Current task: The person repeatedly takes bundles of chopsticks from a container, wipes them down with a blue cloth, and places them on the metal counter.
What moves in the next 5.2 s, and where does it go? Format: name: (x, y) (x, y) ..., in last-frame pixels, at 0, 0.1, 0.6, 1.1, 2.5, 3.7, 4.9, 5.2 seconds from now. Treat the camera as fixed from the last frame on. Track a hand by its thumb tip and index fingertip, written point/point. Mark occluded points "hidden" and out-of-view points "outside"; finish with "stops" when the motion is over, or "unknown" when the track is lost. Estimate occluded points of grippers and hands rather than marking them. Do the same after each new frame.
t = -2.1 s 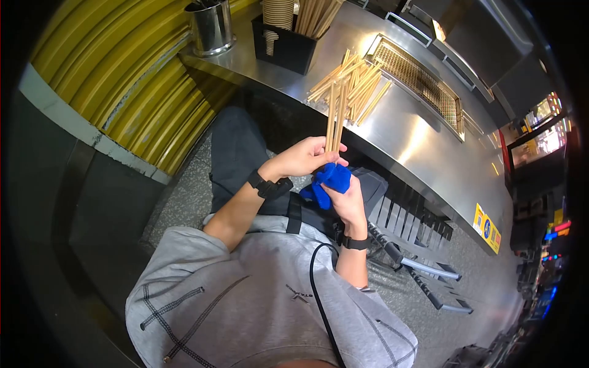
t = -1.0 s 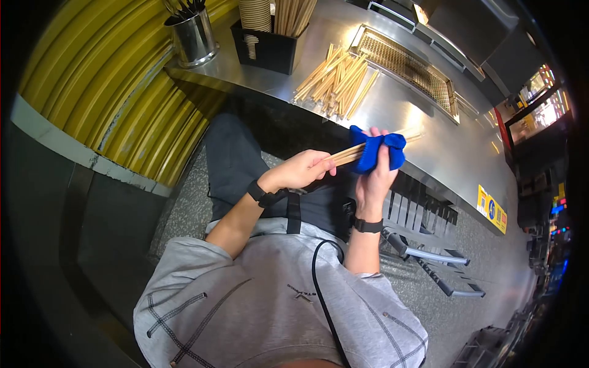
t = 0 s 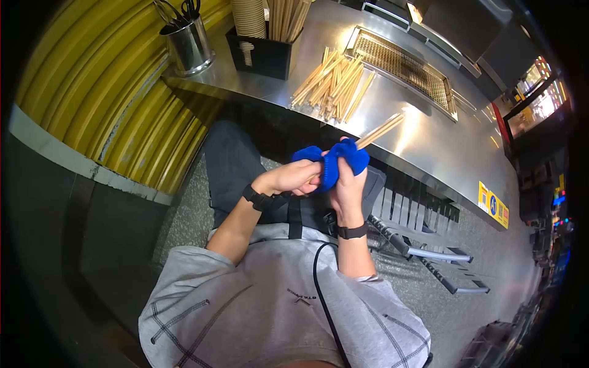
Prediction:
blue cloth: (335, 160) (347, 155) (389, 150) (374, 133) (380, 152) (356, 182) (348, 173) (352, 170)
bundle of wrapped chopsticks: (354, 146) (359, 146) (366, 153) (368, 134) (394, 125) (334, 146) (320, 135) (324, 122)
left hand: (325, 163)/(311, 180) (328, 163)/(312, 183) (338, 164)/(334, 159) (329, 152)/(326, 169) (367, 165)/(368, 179) (335, 138)/(338, 139) (313, 121)/(320, 126) (341, 139)/(343, 140)
right hand: (338, 153)/(343, 139) (353, 147)/(354, 138) (415, 142)/(403, 133) (383, 120)/(377, 113) (381, 146)/(374, 129) (351, 184)/(352, 178) (346, 173)/(348, 168) (349, 168)/(355, 169)

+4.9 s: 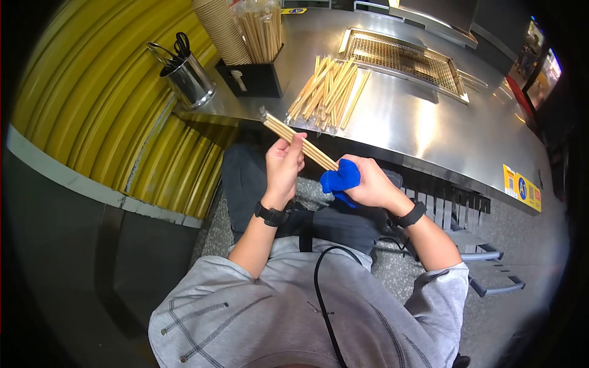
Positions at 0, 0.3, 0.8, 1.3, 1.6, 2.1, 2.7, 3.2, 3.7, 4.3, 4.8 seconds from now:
blue cloth: (341, 180) (344, 177) (347, 177) (344, 182) (345, 182) (347, 168) (370, 151) (357, 159) (347, 162) (356, 158) (364, 155)
bundle of wrapped chopsticks: (306, 147) (309, 133) (316, 70) hidden hidden hidden hidden hidden hidden hidden hidden
bundle of wrapped chopsticks: hidden hidden hidden hidden (254, 31) (234, 18) (355, 138) (347, 136) (337, 137) (345, 147) (351, 154)
left hand: (295, 135)/(307, 138) (327, 147)/(333, 147) (323, 68)/(315, 76) (274, 40)/(254, 38) (272, 38)/(260, 38) (242, 13)/(234, 12) (346, 149)/(350, 141) (346, 147)/(347, 139) (346, 142)/(352, 132) (341, 160)/(336, 157) (343, 162)/(343, 155)
right hand: (337, 180)/(341, 175) (340, 175)/(348, 176) (344, 180)/(345, 172) (341, 184)/(344, 174) (342, 185)/(344, 176) (347, 166)/(346, 155) (394, 135)/(363, 127) (362, 147)/(362, 122) (415, 175)/(417, 162) (342, 158)/(347, 138) (359, 141)/(356, 139)

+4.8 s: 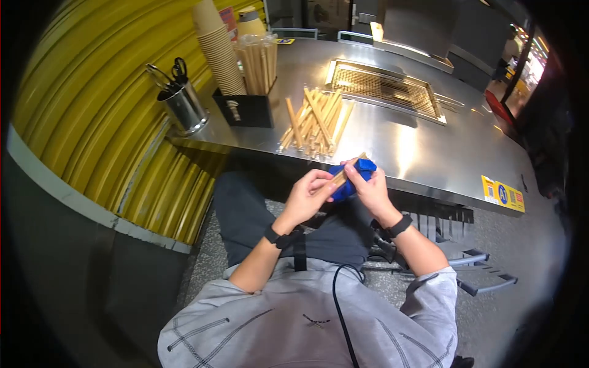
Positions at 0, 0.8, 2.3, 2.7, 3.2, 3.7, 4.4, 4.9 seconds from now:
blue cloth: (352, 178) (350, 177) (368, 169) (356, 185) (337, 185) (379, 163) (323, 181) (338, 166)
bundle of wrapped chopsticks: (341, 178) (350, 164) (356, 171) (337, 153) (354, 178) (311, 154) (335, 166) (338, 163)
left hand: (333, 185)/(333, 179) (335, 188)/(330, 197) (335, 189)/(334, 204) (324, 180)/(327, 189) (337, 198)/(336, 204) (299, 177)/(302, 186) (320, 188)/(323, 189) (322, 186)/(326, 192)
right hand: (348, 167)/(345, 165) (352, 158)/(345, 163) (378, 142)/(363, 152) (378, 146)/(355, 162) (332, 186)/(330, 177) (396, 138)/(386, 135) (327, 191)/(325, 177) (342, 173)/(344, 161)

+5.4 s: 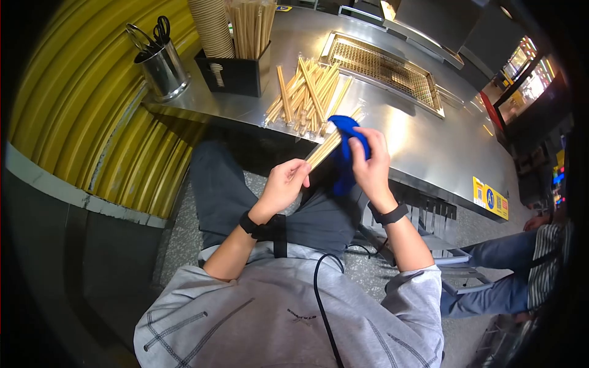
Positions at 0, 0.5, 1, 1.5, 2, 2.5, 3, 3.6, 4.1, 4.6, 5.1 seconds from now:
blue cloth: (349, 147) (330, 158) (327, 162) (305, 210) (327, 197) (310, 179) (310, 212) (326, 198) (335, 201) stops
bundle of wrapped chopsticks: (329, 145) (332, 135) (341, 156) (303, 186) (258, 157) (296, 178) (295, 178) (267, 158) (287, 98) hidden hidden
left hand: (307, 166)/(311, 171) (311, 166)/(316, 173) (326, 186)/(321, 198) (298, 157)/(303, 161) (234, 131)/(241, 136) (298, 157)/(299, 158) (296, 156)/(299, 160) (253, 135)/(261, 141) (301, 114)/(300, 117) (284, 52)/(262, 44) (260, 30)/(251, 32)
right hand: (355, 142)/(358, 131) (356, 144)/(338, 137) (326, 163)/(325, 163) (299, 200)/(306, 208) (329, 157)/(321, 176) (305, 187)/(308, 166) (301, 195)/(295, 197) (313, 189)/(314, 194) (321, 193)/(326, 197) (322, 195)/(325, 194) (320, 193)/(322, 193)

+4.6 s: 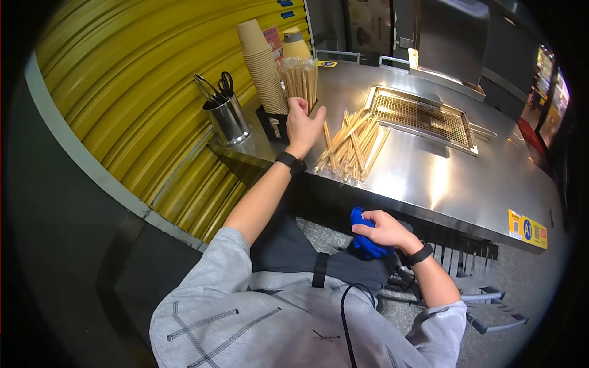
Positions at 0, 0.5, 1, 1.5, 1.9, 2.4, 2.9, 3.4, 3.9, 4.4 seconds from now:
blue cloth: (365, 236) (365, 236) (379, 198) (377, 217) (390, 204) (374, 218) (366, 219) (397, 200) (369, 222) (391, 209)
bundle of wrapped chopsticks: hidden (298, 85) (328, 145) (360, 224) (378, 199) (380, 188) (376, 186) (384, 200) (379, 192) (388, 202)
left hand: (326, 110)/(308, 104) (306, 91)/(299, 93) (333, 145)/(337, 135) (365, 215)/(360, 206) (357, 223)/(358, 234) (361, 222)/(356, 237) (360, 219)/(360, 238) (360, 226)/(354, 247) (360, 223)/(357, 239) (359, 221)/(348, 239)
right hand: (355, 229)/(360, 230) (355, 228)/(358, 229) (404, 178)/(386, 169) (377, 195)/(377, 185) (400, 179)/(396, 174) (375, 192)/(372, 190) (368, 198)/(362, 197) (406, 173)/(397, 176) (375, 191)/(363, 204) (412, 171)/(395, 186)

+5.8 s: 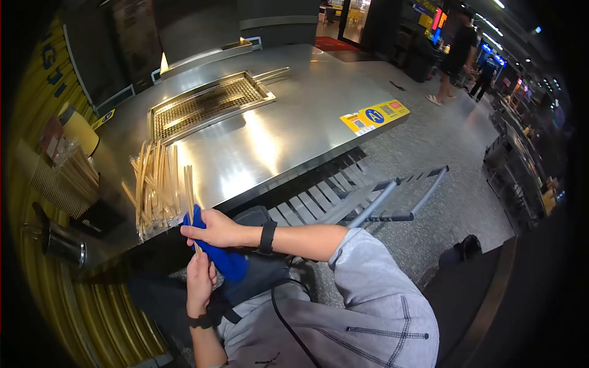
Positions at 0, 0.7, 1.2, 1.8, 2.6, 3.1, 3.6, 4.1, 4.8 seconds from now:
blue cloth: (217, 252) (220, 254) (232, 273) (188, 253) (215, 277) (211, 277) (215, 280) stops
bundle of wrapped chopsticks: (191, 212) (190, 234) (168, 270) (190, 269) (165, 272) (145, 261) (125, 223) (114, 216) (114, 216)
left hand: (199, 251)/(209, 265) (165, 253)/(179, 253) (136, 256)/(145, 261) (168, 254)/(175, 254) (133, 261)/(140, 260) (151, 255)/(162, 253) (125, 211)/(131, 222) (90, 186)/(81, 194) (64, 179)/(60, 185)
right hand: (183, 227)/(188, 234) (186, 244)/(193, 248) (202, 285)/(216, 284) (181, 235)/(176, 253) (197, 280)/(206, 282) (191, 272)/(198, 274) (196, 276)/(208, 279) (198, 277)/(211, 279) (194, 267)/(206, 272)

